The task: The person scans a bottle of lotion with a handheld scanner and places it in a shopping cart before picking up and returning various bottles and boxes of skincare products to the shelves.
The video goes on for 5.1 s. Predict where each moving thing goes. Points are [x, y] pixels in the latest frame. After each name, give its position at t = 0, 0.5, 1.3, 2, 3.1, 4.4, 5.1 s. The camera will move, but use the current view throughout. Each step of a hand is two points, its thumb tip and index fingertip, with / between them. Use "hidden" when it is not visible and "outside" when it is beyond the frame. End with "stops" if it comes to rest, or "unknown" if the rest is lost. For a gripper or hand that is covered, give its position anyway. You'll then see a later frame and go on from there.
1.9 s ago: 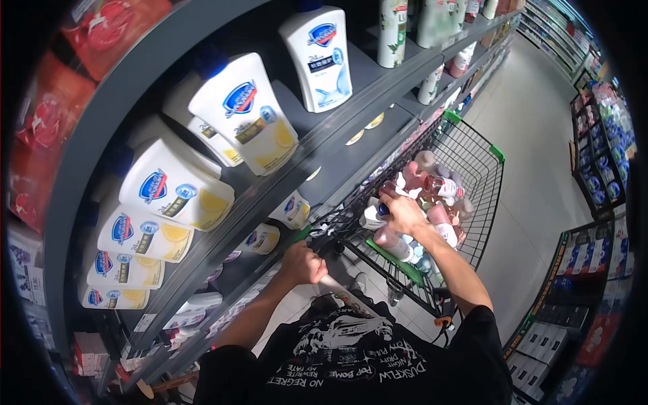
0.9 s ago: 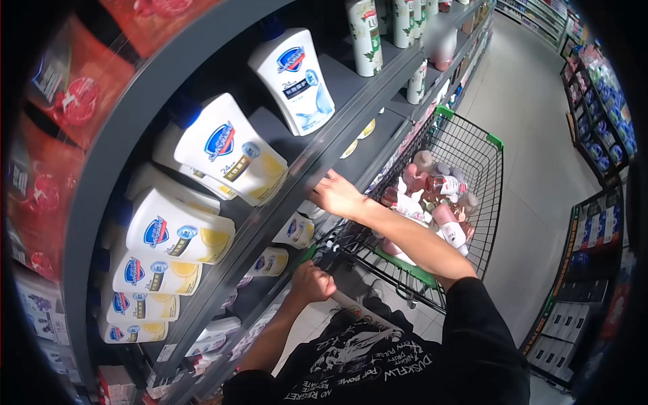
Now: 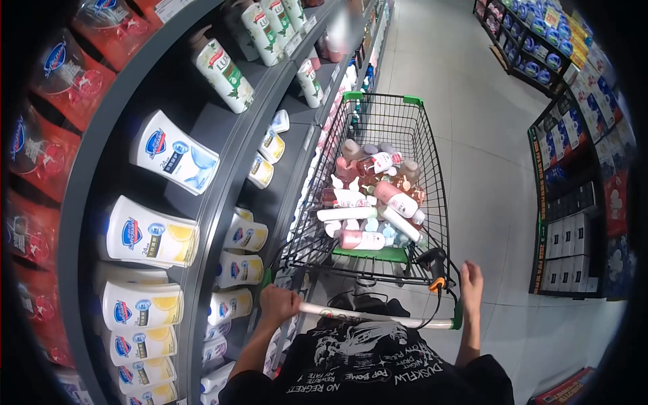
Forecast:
shopping cart with green trim: [371, 197] [383, 181] [393, 119] [420, 93] [426, 64] [405, 59] [405, 59]
pink and white pump bottle: [398, 200] [398, 200] [398, 200] [398, 200] [398, 200] [430, 83] [428, 61]
left hand: [297, 297]/[290, 300] [302, 268]/[294, 274] [337, 185]/[328, 195] [367, 132]/[358, 141] [421, 70]/[415, 73] [419, 78]/[417, 81] [418, 71]/[418, 67]
right hand: [465, 266]/[467, 260] [468, 263]/[460, 255] [484, 196]/[478, 191] [493, 157]/[488, 152] [486, 108]/[483, 108] [442, 79]/[446, 77] [436, 52]/[442, 57]

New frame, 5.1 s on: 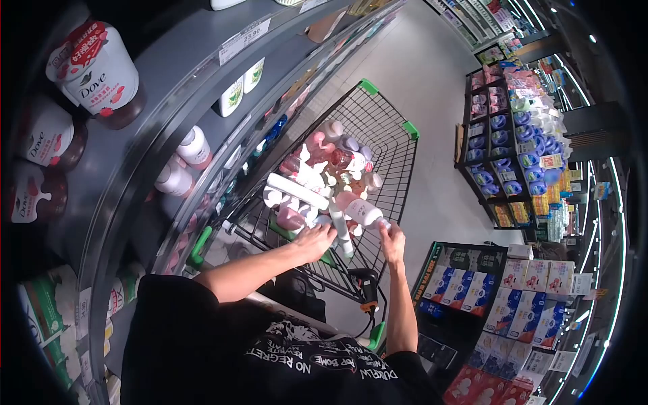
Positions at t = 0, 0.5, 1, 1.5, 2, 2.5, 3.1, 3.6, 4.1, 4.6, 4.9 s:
shopping cart with green trim: [326, 190] [326, 190] [326, 197] [335, 199] [329, 192] [329, 192] [323, 191] [325, 221] [325, 221] [339, 212] [338, 204]
pink and white pump bottle: [360, 210] [349, 234] [157, 262] [150, 207] [155, 203] stops
pink and white pump bottle: [296, 219] [296, 219] [296, 219] [296, 219] [296, 219] [294, 224] [296, 222] [286, 242] [159, 266] [132, 226] [134, 213]
left hand: [320, 248]/[330, 233] [343, 254]/[345, 207] [177, 255]/[148, 241] [168, 205]/[150, 196] [165, 229]/[145, 221] [240, 248]/[241, 241] [242, 252]/[238, 250] [257, 259]/[264, 237] [155, 269]/[134, 265] [139, 227]/[130, 220] [137, 218]/[141, 215]
right hand: [380, 224]/[383, 229] [416, 243]/[406, 220] [264, 267]/[269, 244] [268, 268]/[270, 247] [302, 231]/[301, 222] [309, 239]/[316, 221] [303, 244]/[311, 222] [304, 263]/[293, 225] [221, 323]/[196, 316] [243, 299]/[242, 281] [243, 297]/[242, 282]

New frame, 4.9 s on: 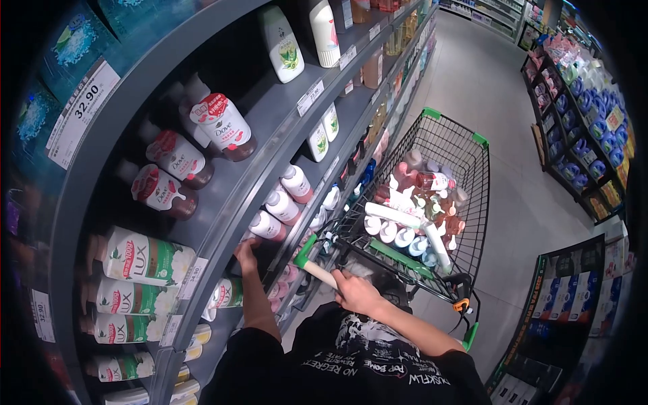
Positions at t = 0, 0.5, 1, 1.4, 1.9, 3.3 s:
white bottle with pale green cap: [393, 215] [393, 215] [393, 215] [393, 215] [390, 211] [298, 63]
left hand: [251, 239]/[255, 237] [253, 236]/[247, 223] [245, 252]/[240, 248] [353, 259]/[358, 255] [346, 250]/[351, 243] [329, 59]/[311, 50]
right hand: [340, 294]/[339, 279] [340, 295]/[339, 280] [343, 297]/[340, 279] [399, 234]/[401, 222] [406, 230]/[414, 212] [392, 223]/[389, 217]

